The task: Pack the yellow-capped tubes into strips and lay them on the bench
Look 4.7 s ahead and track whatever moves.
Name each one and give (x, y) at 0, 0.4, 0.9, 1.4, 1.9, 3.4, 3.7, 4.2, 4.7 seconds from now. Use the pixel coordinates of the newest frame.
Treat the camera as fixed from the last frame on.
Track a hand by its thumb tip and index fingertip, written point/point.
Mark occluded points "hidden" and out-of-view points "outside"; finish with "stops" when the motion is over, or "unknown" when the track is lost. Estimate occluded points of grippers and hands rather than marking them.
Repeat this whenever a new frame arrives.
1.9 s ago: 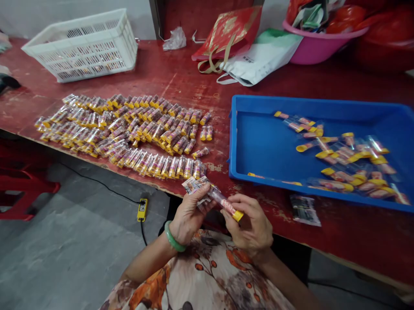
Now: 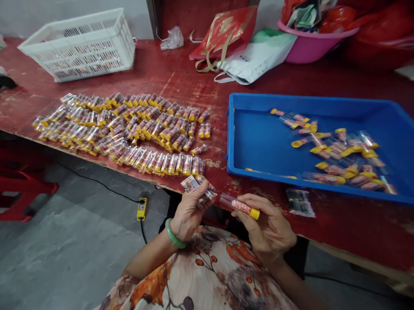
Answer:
stack of printed plastic sleeves: (197, 188) (196, 187) (193, 187) (192, 188) (197, 192) (201, 195) (204, 198) (204, 201) (203, 202)
yellow-capped tube: (239, 206) (226, 205) (222, 207) (222, 207) (215, 197) (215, 195) (218, 199) (218, 203) (218, 204)
left hand: (208, 182)/(204, 183) (207, 183)/(206, 185) (209, 188)/(207, 186) (205, 187)/(206, 184) (215, 195)/(213, 192) (217, 200)/(218, 195) (218, 206)/(222, 200) (219, 209)/(223, 203) (217, 209)/(220, 203)
right hand: (240, 214)/(247, 204) (229, 216)/(232, 209) (226, 217)/(227, 211) (225, 216)/(222, 217) (216, 213)/(223, 205) (223, 212)/(227, 190) (225, 224)/(223, 181) (223, 206)/(220, 187) (221, 210)/(218, 188)

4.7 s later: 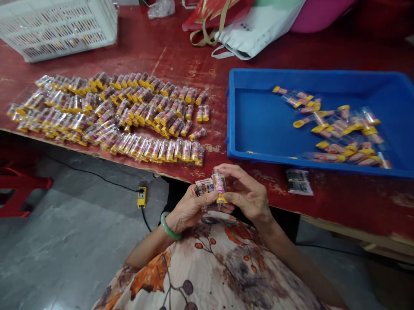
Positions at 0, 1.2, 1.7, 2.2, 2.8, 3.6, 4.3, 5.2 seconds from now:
stack of printed plastic sleeves: (204, 187) (122, 181) (129, 192) (155, 185) (215, 171) (213, 169) (210, 166) (212, 163)
yellow-capped tube: (220, 188) (142, 153) (125, 134) hidden hidden hidden hidden hidden
yellow-capped tube: hidden hidden hidden hidden (290, 147) (263, 160) (251, 181) (232, 184)
left hand: (219, 193)/(222, 186) (125, 170)/(140, 171) (131, 184)/(135, 181) (164, 182)/(163, 179) (230, 174)/(220, 165) (232, 174)/(223, 169) (221, 161)/(217, 162) (226, 167)/(218, 162)
right hand: (223, 193)/(220, 172) (141, 146)/(145, 142) (117, 135)/(124, 137) (246, 109)/(242, 114) (289, 139)/(289, 124) (265, 159)/(263, 151) (249, 188)/(258, 181) (234, 196)/(233, 192)

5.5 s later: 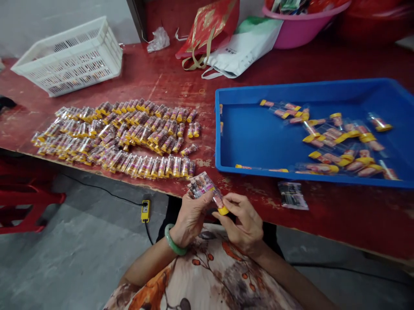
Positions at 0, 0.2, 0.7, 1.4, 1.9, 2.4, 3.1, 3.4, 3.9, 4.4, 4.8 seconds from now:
stack of printed plastic sleeves: (199, 185) (203, 189) (205, 194) (201, 198) (199, 200) (194, 198) (150, 177) (158, 168) (165, 168) (151, 185) (139, 183)
yellow-capped tube: (219, 200) (217, 196) (217, 196) (216, 200) (214, 202) (211, 198) (183, 133) (180, 157) (188, 155) (195, 130) (197, 130)
left hand: (214, 191)/(209, 184) (219, 197)/(215, 189) (220, 204)/(220, 193) (217, 211)/(217, 200) (214, 214)/(216, 204) (211, 215)/(210, 203) (155, 167)/(161, 169) (156, 162)/(165, 164) (170, 166)/(174, 168) (157, 181)/(160, 178) (148, 176)/(149, 182)
right hand: (221, 211)/(224, 201) (213, 206)/(226, 188) (211, 207)/(222, 181) (223, 213)/(216, 196) (222, 215)/(211, 201) (211, 200)/(211, 184) (174, 130)/(175, 124) (167, 153)/(168, 145) (179, 148)/(180, 143) (181, 125)/(186, 123) (156, 155)/(160, 149)

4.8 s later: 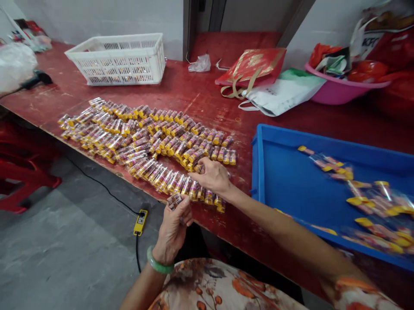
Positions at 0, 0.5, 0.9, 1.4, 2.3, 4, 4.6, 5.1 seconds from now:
stack of printed plastic sleeves: (175, 202) (236, 222) (273, 232) (302, 244) (270, 245) (252, 235) (257, 237) (271, 245)
yellow-capped tube: hidden hidden hidden outside (318, 267) hidden (282, 248) (291, 250)
left hand: (190, 198)/(185, 204) (230, 200)/(233, 206) (297, 247)/(281, 233) (333, 256)/(310, 237) (293, 250)/(277, 234) (282, 242)/(268, 235) (295, 257)/(281, 243) (313, 278)/(292, 257)
right hand: (193, 172)/(197, 167) (244, 212)/(236, 196) (358, 212)/(341, 205) (401, 222)/(388, 208) (320, 253)/(304, 243) unknown

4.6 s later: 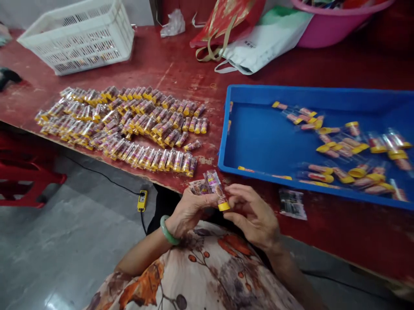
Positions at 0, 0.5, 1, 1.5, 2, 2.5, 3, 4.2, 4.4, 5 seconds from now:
stack of printed plastic sleeves: (199, 187) (212, 191) (205, 187) (205, 188) (206, 190) (210, 193) (205, 186) (219, 196) (216, 193) (212, 186)
yellow-capped tube: (219, 192) (227, 193) (223, 190) (221, 190) (223, 193) (227, 204) (226, 194) (239, 200) (270, 184) (248, 214)
left hand: (223, 195)/(220, 189) (235, 208)/(229, 198) (225, 193)/(225, 190) (223, 193)/(224, 192) (223, 195)/(224, 192) (228, 200)/(227, 198) (224, 188)/(224, 183) (236, 208)/(237, 202) (229, 195)/(230, 189) (224, 181)/(220, 176)
right hand: (223, 210)/(226, 193) (235, 207)/(234, 201) (231, 208)/(232, 198) (242, 200)/(241, 195) (234, 210)/(241, 182) (231, 200)/(227, 183) (222, 209)/(232, 194) (249, 191)/(243, 183) (282, 187)/(276, 173) (253, 225)/(261, 217)

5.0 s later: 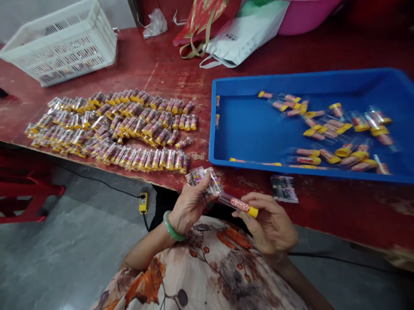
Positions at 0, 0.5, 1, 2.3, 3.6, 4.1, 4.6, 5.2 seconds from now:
stack of printed plastic sleeves: (203, 181) (202, 180) (205, 184) (201, 186) (152, 181) (162, 176) (193, 171) (232, 180)
yellow-capped tube: (238, 204) (228, 196) (222, 190) (217, 190) (178, 136) (183, 138) stops
left hand: (213, 174)/(210, 170) (217, 180)/(214, 177) (218, 186)/(217, 182) (215, 188)/(216, 184) (156, 173)/(167, 173) (170, 176)/(173, 173) (208, 178)/(204, 174) (248, 180)/(240, 174)
right hand: (244, 213)/(250, 205) (226, 207)/(235, 200) (231, 204)/(232, 195) (226, 202)/(220, 202) (178, 132)/(182, 133) (181, 136)/(186, 135) (276, 138)/(280, 131) (292, 177)/(281, 173)

